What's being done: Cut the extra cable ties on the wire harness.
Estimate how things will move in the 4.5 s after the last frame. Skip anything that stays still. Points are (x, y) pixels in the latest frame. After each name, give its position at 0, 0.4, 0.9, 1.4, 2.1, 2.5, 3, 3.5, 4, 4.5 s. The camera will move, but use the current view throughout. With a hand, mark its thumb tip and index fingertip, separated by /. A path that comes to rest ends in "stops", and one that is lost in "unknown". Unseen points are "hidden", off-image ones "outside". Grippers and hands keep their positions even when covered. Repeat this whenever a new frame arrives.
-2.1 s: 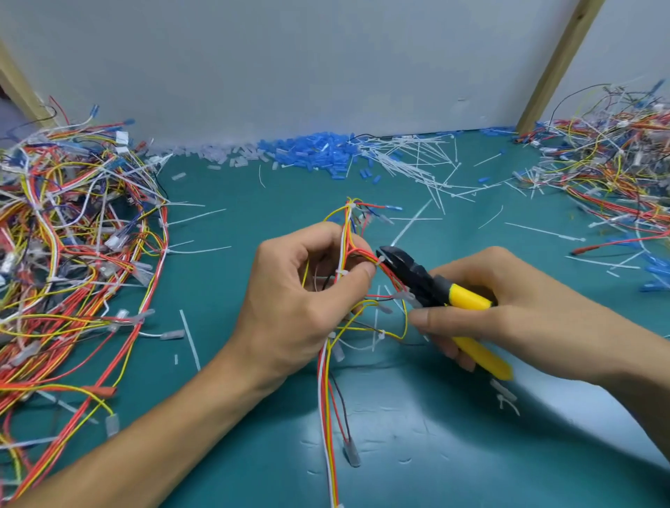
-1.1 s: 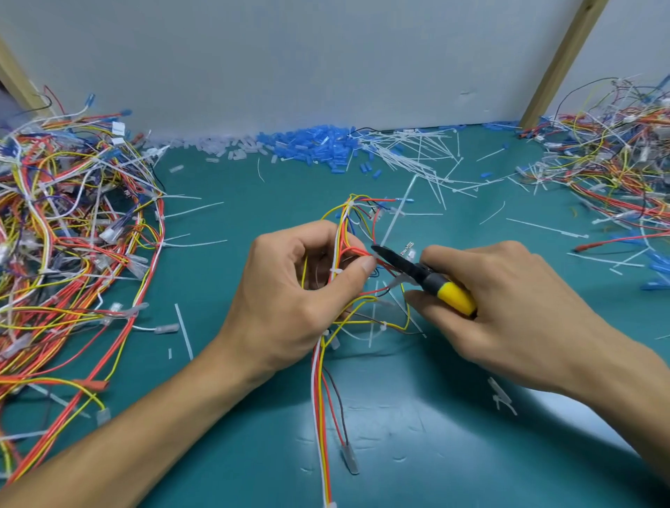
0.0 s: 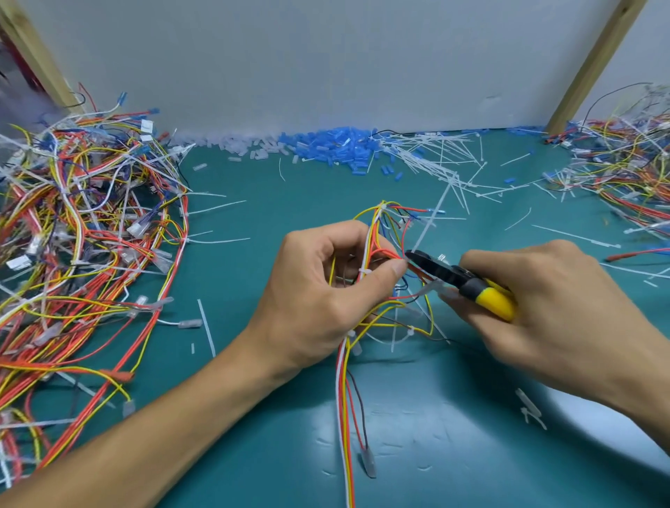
yellow and black wire cutters: (471, 287) (467, 292) (472, 290) (475, 292) (458, 294) (471, 295) (469, 295) (471, 298) (526, 243) (476, 297)
red, yellow and white wire harness: (353, 319) (351, 322) (351, 321) (349, 326) (353, 332) (355, 335) (355, 333) (359, 337) (322, 293) (321, 281)
left hand: (399, 263)/(389, 272) (397, 266)/(390, 272) (399, 266)/(392, 271) (400, 274)/(395, 277) (401, 279)/(388, 286) (410, 282)/(399, 287) (404, 283)/(398, 284) (409, 286)/(401, 288) (370, 234)/(369, 235) (369, 230)/(367, 215)
right hand: (453, 306)/(497, 312) (451, 309)/(496, 317) (457, 311)/(492, 317) (466, 313)/(496, 316) (434, 310)/(465, 311) (465, 312)/(491, 315) (442, 314)/(490, 318) (458, 324)/(502, 329) (466, 252)/(494, 283) (425, 307)/(432, 320)

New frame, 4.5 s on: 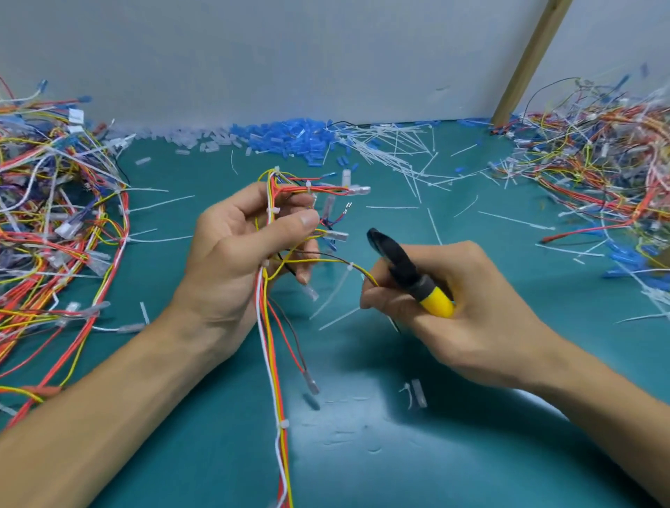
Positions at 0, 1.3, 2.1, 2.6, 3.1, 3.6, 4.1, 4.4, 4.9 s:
yellow and black wire cutters: (419, 283) (410, 225) (399, 248) (412, 243) (401, 253) (402, 258) (401, 260) (397, 260) (386, 263)
red, yellow and white wire harness: (267, 275) (279, 307) (271, 330) (270, 326) (267, 329) (269, 333) stops
left hand: (313, 221)/(312, 207) (312, 237)/(317, 262) (334, 250)/(327, 271) (315, 229)/(323, 239) (320, 234)/(326, 250) (323, 235)/(331, 251) (318, 233)/(325, 249) (318, 230)/(332, 242) (311, 228)/(326, 254)
right hand: (372, 296)/(379, 308) (415, 229)/(376, 232) (390, 281)/(383, 240) (420, 254)/(389, 272) (385, 286)/(390, 252) (393, 284)/(404, 268) (400, 287)/(409, 282) (389, 284)/(406, 284) (391, 282)/(403, 288)

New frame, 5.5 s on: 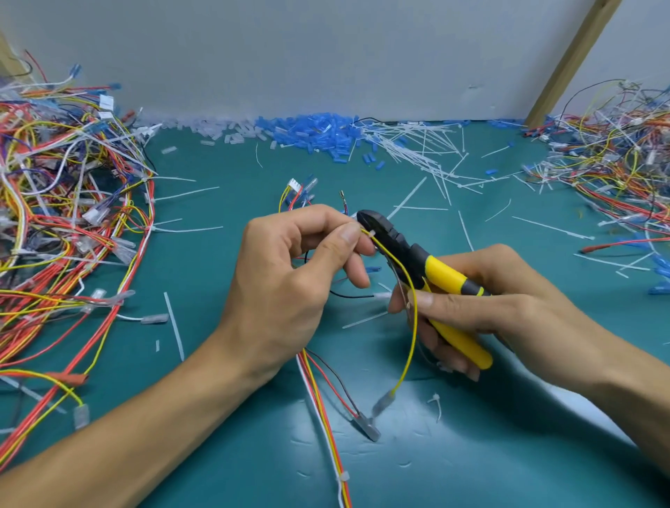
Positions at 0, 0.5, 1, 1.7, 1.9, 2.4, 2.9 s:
yellow and black wire cutters: (427, 274) (427, 269) (430, 265) (435, 263) (436, 265) (435, 266) (441, 266)
left hand: (351, 226)/(367, 255) (349, 225)/(364, 254) (348, 224)/(362, 253) (346, 225)/(360, 248) (346, 224)/(362, 249) (339, 218)/(354, 242) (347, 225)/(361, 247)
right hand: (415, 303)/(427, 326) (418, 303)/(421, 305) (417, 300)/(430, 298) (419, 293)/(438, 292) (420, 295)/(442, 290) (417, 293)/(439, 292) (430, 297)/(450, 297)

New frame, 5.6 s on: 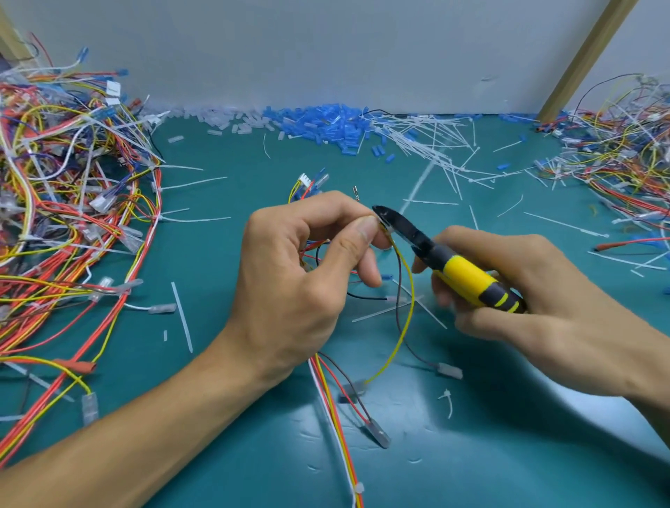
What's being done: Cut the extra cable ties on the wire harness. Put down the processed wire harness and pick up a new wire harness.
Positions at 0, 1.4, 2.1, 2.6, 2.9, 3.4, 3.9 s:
yellow and black wire cutters: (448, 264) (468, 265) (492, 214) (444, 246) (482, 176) (530, 202) outside
red, yellow and white wire harness: (315, 339) (314, 342) (295, 336) (353, 315) (408, 278) (436, 302) outside
left hand: (366, 220)/(380, 245) (366, 220)/(382, 245) (349, 232)/(321, 205) (330, 210)/(318, 168) (380, 203)/(366, 142) (409, 295)/(421, 162) (447, 295)/(464, 219)
right hand: (446, 303)/(415, 269) (504, 330)/(468, 298) (481, 284)/(497, 248) (427, 304)/(443, 293) (421, 248)/(439, 234) (436, 239)/(469, 225) outside

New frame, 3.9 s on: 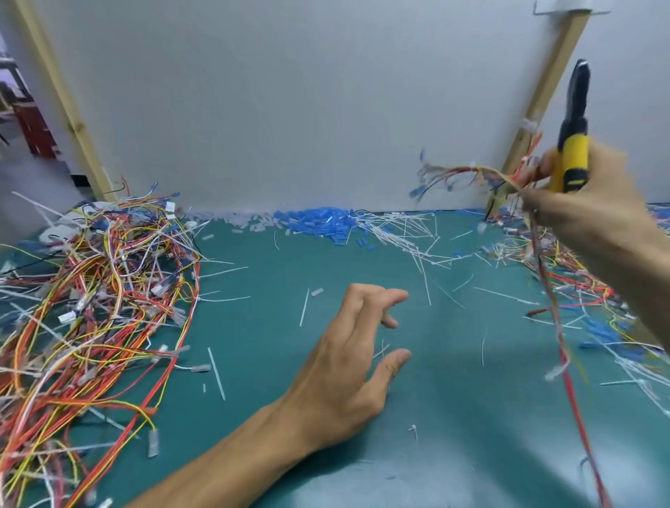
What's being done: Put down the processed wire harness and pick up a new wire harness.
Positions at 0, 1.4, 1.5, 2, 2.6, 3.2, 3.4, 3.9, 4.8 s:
yellow and black wire cutters: (573, 141) (388, 304) (389, 304) (388, 304) (389, 305) (389, 302) (418, 277) (382, 296) (422, 268)
red, yellow and white wire harness: (542, 272) (500, 287) stops
red, yellow and white wire harness: hidden (117, 303) (120, 299) (118, 311) (156, 307) (204, 301) (325, 346) (364, 380) (393, 337)
left hand: (402, 348)/(405, 298) (158, 245)/(105, 248) (153, 238)/(98, 237) (133, 257)/(134, 254) (103, 276)/(144, 240) (273, 238)/(254, 258) (362, 302)/(344, 309) (393, 354)/(370, 348) (235, 276)/(240, 253)
right hand: (524, 202)/(514, 180) (384, 313)/(402, 310) (385, 313)/(402, 309) (384, 310)/(405, 311) (386, 311)/(407, 310) (390, 316)/(406, 309) (389, 286)/(396, 308) (370, 326)/(381, 322) (414, 292)/(418, 289)

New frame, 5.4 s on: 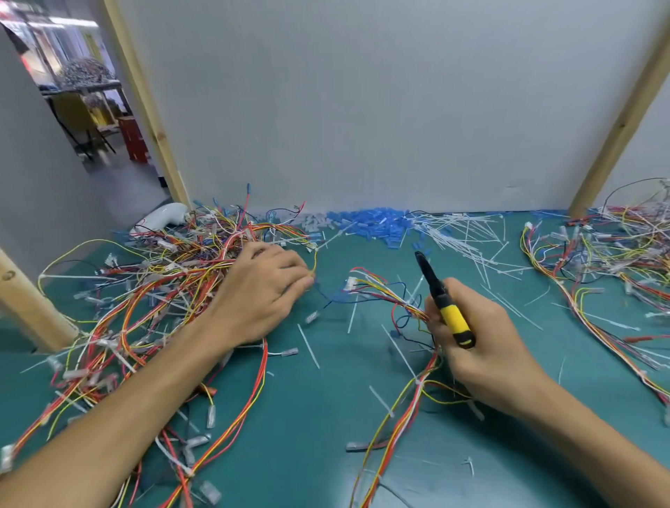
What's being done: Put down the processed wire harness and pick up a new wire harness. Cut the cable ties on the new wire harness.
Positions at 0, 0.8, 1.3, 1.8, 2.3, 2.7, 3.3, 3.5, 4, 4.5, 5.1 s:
yellow and black wire cutters: (446, 305) (555, 267) (516, 269) (486, 286) (479, 289) (517, 272) (485, 290) (491, 289) (462, 303) (450, 312) (500, 287)
red, yellow and white wire harness: (434, 359) (472, 324) (400, 336) (399, 377) (376, 363) (379, 356) (362, 356) (366, 361) (355, 353) (355, 341) (399, 337)
left hand: (310, 275)/(309, 282) (282, 253)/(264, 244) (433, 292)/(426, 291) (433, 341)/(439, 329) (405, 331)/(408, 324) (405, 327)/(409, 309) (401, 307)/(411, 306) (390, 300)/(400, 311) (382, 298)/(390, 287) (363, 281)/(364, 272) (404, 327)/(397, 264)
right hand: (435, 319)/(442, 321) (488, 275)/(524, 269) (469, 298)/(487, 289) (444, 312)/(465, 310) (442, 315)/(463, 312) (458, 293)/(484, 287) (445, 314)/(453, 309) (454, 310)/(459, 306) (435, 326)/(427, 328) (420, 347)/(424, 335) (459, 299)/(462, 290)

